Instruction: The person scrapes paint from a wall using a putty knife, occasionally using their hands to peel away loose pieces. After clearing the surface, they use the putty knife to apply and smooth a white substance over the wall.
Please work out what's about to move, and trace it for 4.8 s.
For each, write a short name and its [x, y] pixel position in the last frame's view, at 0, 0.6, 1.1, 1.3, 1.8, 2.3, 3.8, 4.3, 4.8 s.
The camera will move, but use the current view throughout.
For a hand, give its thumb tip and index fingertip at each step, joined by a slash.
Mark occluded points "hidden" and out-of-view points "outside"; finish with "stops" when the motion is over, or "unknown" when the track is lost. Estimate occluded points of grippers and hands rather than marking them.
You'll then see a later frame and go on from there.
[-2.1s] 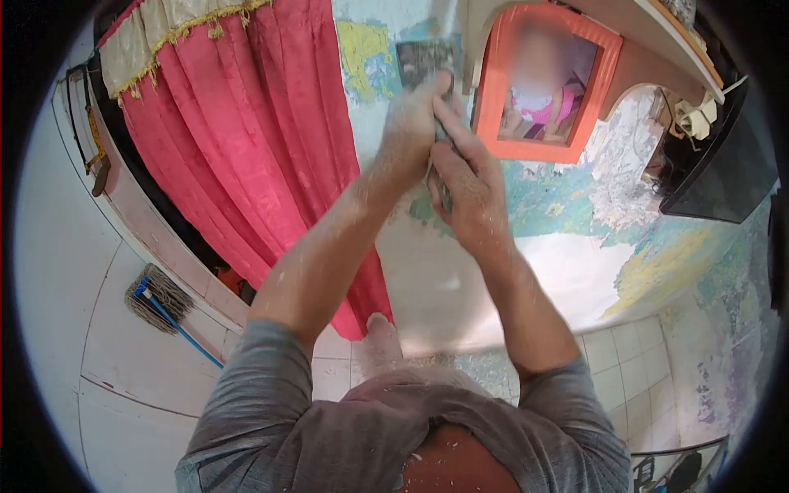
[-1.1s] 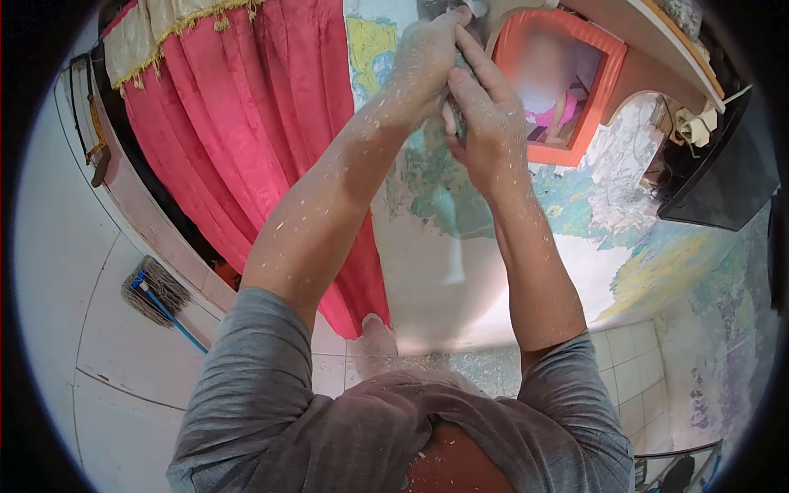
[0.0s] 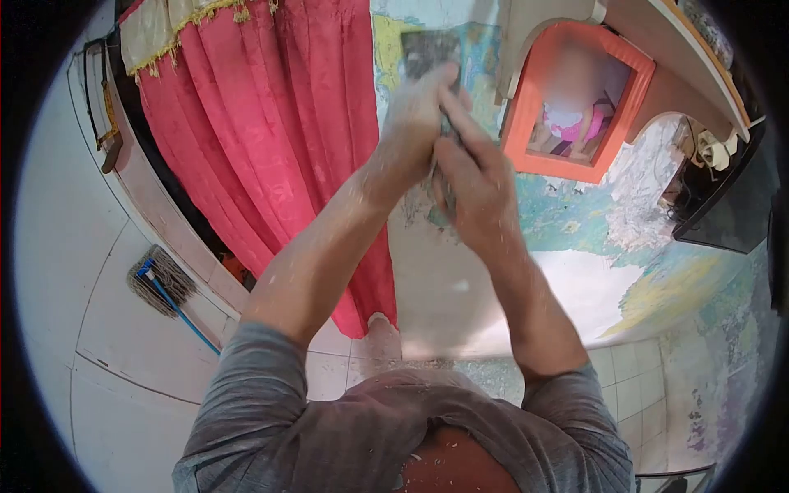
metal putty knife: [440, 108] [444, 130] [427, 143] [442, 43] [423, 97] [421, 93] [393, 106] [370, 76] [370, 47]
left hand: [444, 62]/[456, 84] [448, 75]/[461, 98] [433, 100]/[447, 123] [455, 25]/[466, 37] [433, 50]/[448, 75] [422, 54]/[438, 80] [400, 46]/[413, 67] [380, 30]/[399, 45] [381, 11]/[399, 29]
right hand: [442, 137]/[438, 91] [448, 162]/[441, 115] [433, 192]/[426, 151] [454, 97]/[444, 63] [437, 128]/[425, 90] [424, 136]/[418, 98] [392, 136]/[394, 98] [372, 107]/[378, 71] [364, 79]/[371, 46]

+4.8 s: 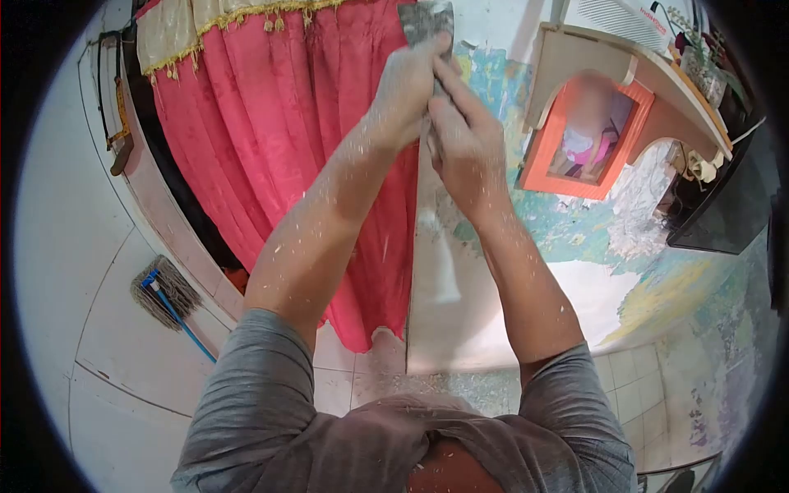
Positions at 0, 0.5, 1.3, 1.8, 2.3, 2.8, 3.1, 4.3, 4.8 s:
metal putty knife: [434, 76] [429, 119] [459, 78] [476, 130] [489, 86] [506, 104] [514, 126] [523, 84] [497, 110]
left hand: [443, 43]/[455, 62] [444, 72]/[447, 79] [469, 54]/[476, 76] [487, 78]/[491, 93] [505, 61]/[507, 71] [525, 84]/[517, 98] [525, 97]/[525, 113] [529, 60]/[533, 63] [511, 76]/[513, 92]
right hand: [440, 107]/[436, 76] [436, 148]/[434, 113] [466, 112]/[462, 81] [490, 144]/[481, 113] [502, 142]/[497, 108] [514, 144]/[505, 118] [520, 163]/[508, 142] [532, 112]/[529, 81] [512, 146]/[510, 106]

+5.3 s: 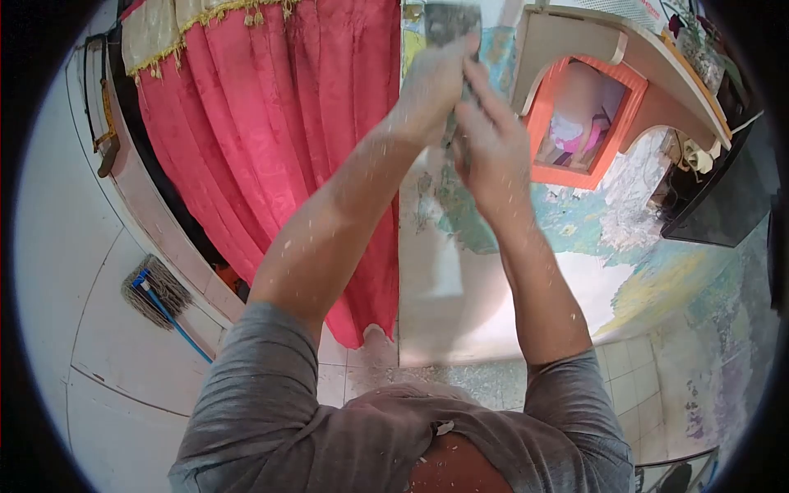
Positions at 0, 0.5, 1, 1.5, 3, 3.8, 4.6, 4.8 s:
metal putty knife: [459, 79] [465, 110] [454, 63] [430, 49] [475, 225] [484, 304] [484, 313] [492, 317]
left hand: [473, 47]/[479, 66] [469, 60]/[474, 80] [468, 37]/[475, 55] [456, 11]/[458, 31] outside [372, 269]/[373, 264] [481, 62]/[486, 17] [489, 106]/[505, 69]
right hand: [465, 123]/[464, 82] [469, 115]/[471, 75] [461, 102]/[459, 61] [438, 69]/[439, 35] [481, 283]/[480, 241] [494, 340]/[491, 312] [494, 341]/[489, 322] [499, 345]/[495, 325]

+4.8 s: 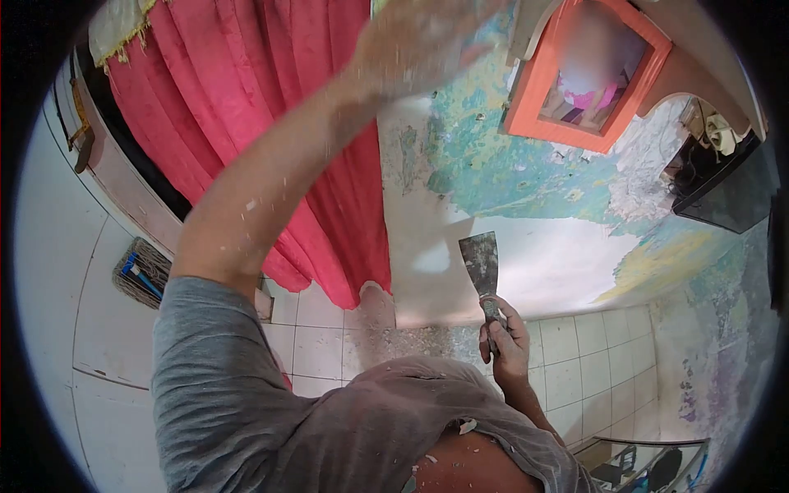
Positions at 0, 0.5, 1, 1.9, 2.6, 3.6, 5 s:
metal putty knife: [487, 291] [479, 285] [483, 285] [482, 266] [468, 59] [460, 16] [449, 186]
left hand: [483, 47]/[503, 4] outside [471, 90]/[493, 53] [475, 83]/[494, 43] [475, 41]/[477, 53] outside/[466, 5] [442, 156]/[455, 182]
right hand: [494, 323]/[491, 299] [493, 315]/[486, 294] [495, 313]/[489, 291] [501, 295]/[490, 273] [494, 94]/[483, 50] [471, 32]/outside [461, 225]/[460, 187]

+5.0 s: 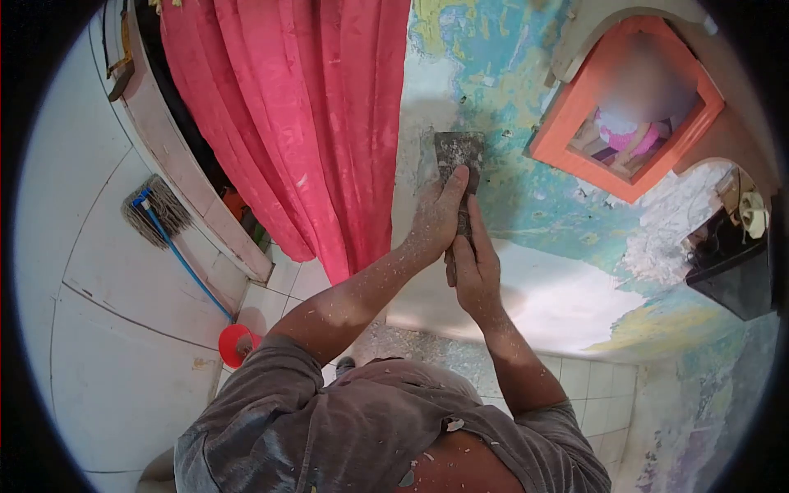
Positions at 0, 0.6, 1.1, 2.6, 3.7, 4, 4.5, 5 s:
metal putty knife: [460, 197] [457, 212] [462, 182] [464, 186] [475, 164] [462, 176] [438, 208] [432, 168]
left hand: [459, 165]/[468, 194] [456, 178]/[466, 216] [459, 153]/[471, 187] [465, 147]/[472, 179] [478, 124]/[480, 138] [461, 151]/[468, 172] [432, 164]/[445, 187] [435, 143]/[445, 172]
right hand: [462, 240]/[471, 201] [464, 242]/[467, 214] [472, 225]/[473, 193] [469, 224]/[471, 189] [481, 197]/[486, 160] [471, 220]/[474, 177] [442, 239]/[448, 202] [433, 214]/[441, 176]

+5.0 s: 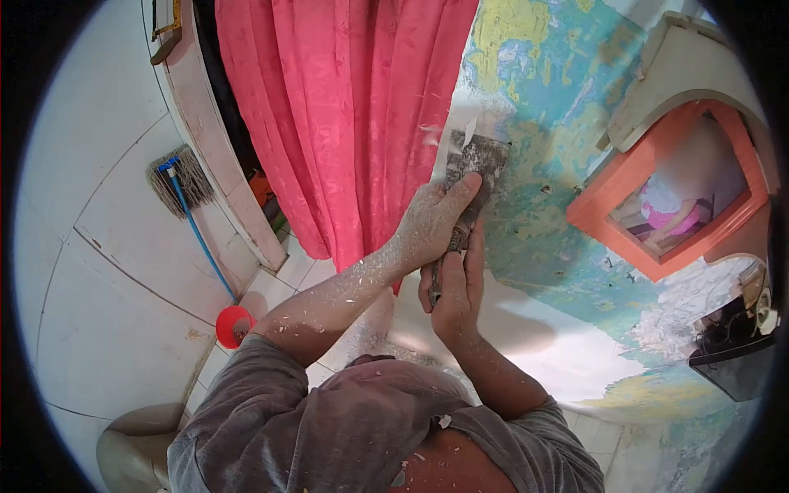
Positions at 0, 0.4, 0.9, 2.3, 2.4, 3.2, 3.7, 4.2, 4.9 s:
metal putty knife: [462, 210] [458, 210] [448, 229] [469, 180] [469, 181] [475, 222] [544, 175] [533, 167] [514, 163]
left hand: [470, 185]/[474, 216] [467, 184]/[467, 217] [461, 187]/[461, 216] [479, 146]/[481, 176] [480, 156]/[480, 184] [496, 174]/[491, 193] [437, 217]/[442, 240] [407, 290]/[408, 303] [375, 311]/[375, 325]
right hand: [453, 259]/[470, 219] [447, 260]/[466, 219] [443, 265]/[459, 229] [452, 236]/[472, 193] [452, 236]/[473, 191] [465, 257]/[485, 215] [526, 221]/[550, 183] [518, 220]/[538, 179] [495, 215]/[511, 171]

